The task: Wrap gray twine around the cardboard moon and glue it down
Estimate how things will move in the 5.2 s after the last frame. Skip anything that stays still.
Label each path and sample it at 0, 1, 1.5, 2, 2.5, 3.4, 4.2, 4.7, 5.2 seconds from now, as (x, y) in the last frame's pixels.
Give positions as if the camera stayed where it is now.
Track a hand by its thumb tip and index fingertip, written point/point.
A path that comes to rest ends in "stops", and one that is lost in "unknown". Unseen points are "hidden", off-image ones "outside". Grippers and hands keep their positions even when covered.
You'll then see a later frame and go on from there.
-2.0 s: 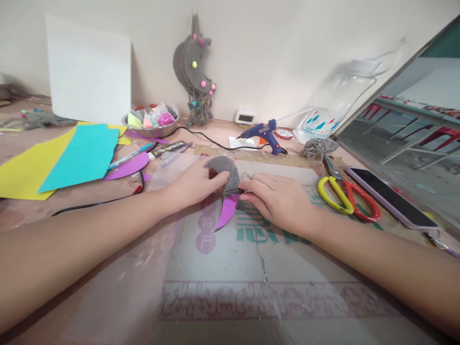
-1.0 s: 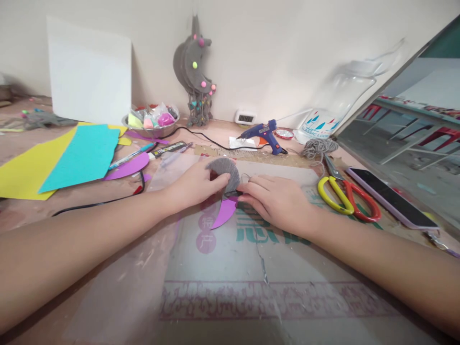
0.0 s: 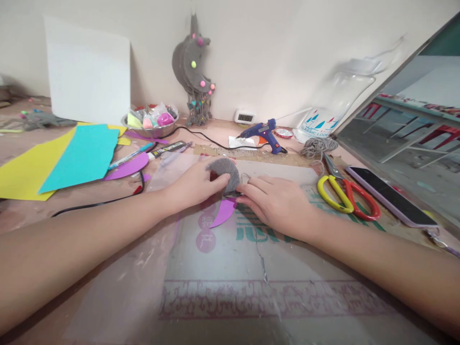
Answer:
twine-wrapped purple cardboard moon: (232, 181) (232, 181) (232, 180) (232, 180) (232, 177) (237, 164) (237, 161) (240, 167) (240, 160)
pink thread snips: (238, 195) (238, 195) (239, 193) (238, 194) (242, 191) (258, 190) (234, 211) stops
left hand: (226, 177)/(223, 187) (226, 175)/(222, 185) (225, 175)/(222, 185) (225, 175)/(220, 187) (230, 173)/(222, 188) (235, 167)/(215, 180) (233, 165)/(219, 180) (239, 172)/(223, 187) (236, 168)/(230, 178)
right hand: (241, 202)/(242, 193) (242, 201)/(240, 191) (244, 199)/(240, 189) (242, 199)/(240, 191) (245, 198)/(240, 188) (245, 191)/(244, 196) (249, 175)/(245, 169) (251, 177)/(248, 184) (246, 180)/(254, 189)

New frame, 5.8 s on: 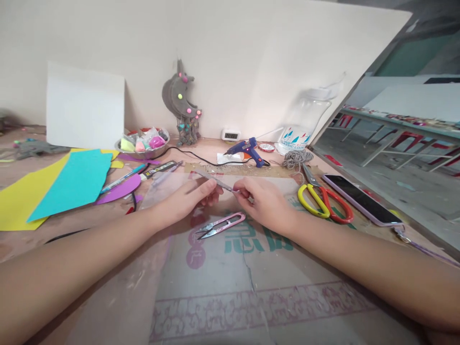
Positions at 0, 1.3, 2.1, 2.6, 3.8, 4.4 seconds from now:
twine-wrapped purple cardboard moon: (219, 183) (213, 171) (211, 169) (211, 172) stops
blue hot glue gun: (245, 148) (245, 148) (245, 148) hidden (252, 188) (249, 190)
left hand: (214, 181)/(221, 199) (209, 175)/(207, 184) (207, 171)/(207, 180) (209, 171)/(208, 183) (207, 172)/(202, 184) (207, 173)/(203, 185)
right hand: (240, 194)/(236, 192) (248, 192)/(247, 192) (260, 158)/(259, 148) unknown

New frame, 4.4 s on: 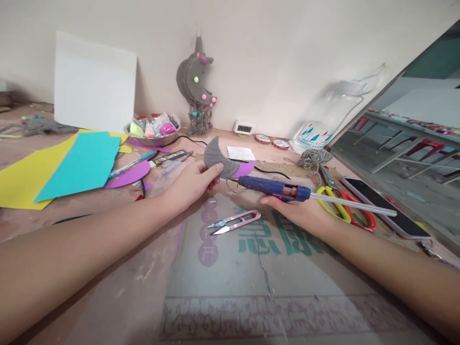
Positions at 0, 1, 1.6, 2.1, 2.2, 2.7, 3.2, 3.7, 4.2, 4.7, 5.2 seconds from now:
blue hot glue gun: (276, 189) (277, 188) (279, 186) (282, 182) (282, 182) (285, 179) (287, 177) (287, 175) (287, 176) (295, 159) (266, 133)
right hand: (260, 196)/(269, 199) (261, 196)/(263, 194) (262, 193)/(266, 193) (264, 190)/(266, 188) (265, 189)/(267, 187) (268, 186)/(267, 180) (270, 181)/(270, 171) (270, 178)/(271, 165) (270, 183)/(270, 175) (283, 168)/(279, 180) (264, 139)/(265, 146)

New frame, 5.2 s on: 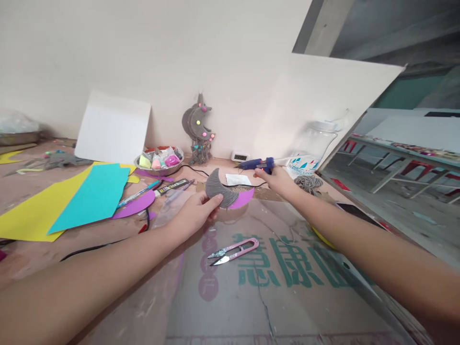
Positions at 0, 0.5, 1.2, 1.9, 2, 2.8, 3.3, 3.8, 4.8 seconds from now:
twine-wrapped purple cardboard moon: (224, 196) (223, 197) (224, 198) (230, 211) (230, 212) stops
left hand: (223, 196)/(218, 211) (223, 195)/(217, 210) (224, 199)/(220, 206) (234, 226)/(233, 210) (234, 226)/(233, 211) (232, 222)/(229, 215) (228, 222)/(230, 214) (224, 209)/(229, 211) (230, 224)/(228, 218)

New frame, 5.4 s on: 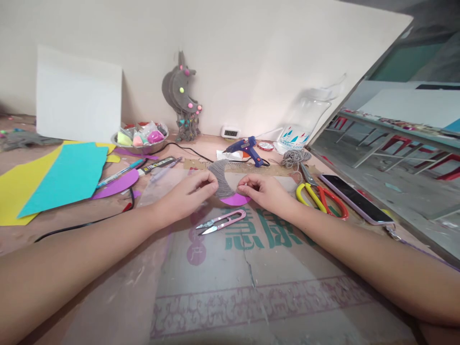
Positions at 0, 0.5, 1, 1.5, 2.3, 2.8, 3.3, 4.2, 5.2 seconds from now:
twine-wrapped purple cardboard moon: (223, 187) (217, 180) (216, 186) (214, 174) (219, 176) (220, 174) (217, 185) (220, 181) (214, 172)
left hand: (217, 185)/(214, 193) (210, 172)/(214, 158) (211, 172)/(218, 161) (206, 168)/(209, 156) (212, 169)/(214, 172) (209, 167)/(206, 176) (215, 172)/(215, 169) (214, 170)/(211, 178) (213, 168)/(205, 187)
right hand: (240, 188)/(240, 191) (242, 184)/(241, 187) (243, 182)/(244, 186) (255, 169)/(250, 172) (246, 174)/(248, 183) (242, 177)/(248, 186) (234, 203)/(230, 199) (237, 183)/(231, 183) (240, 175)/(244, 183)

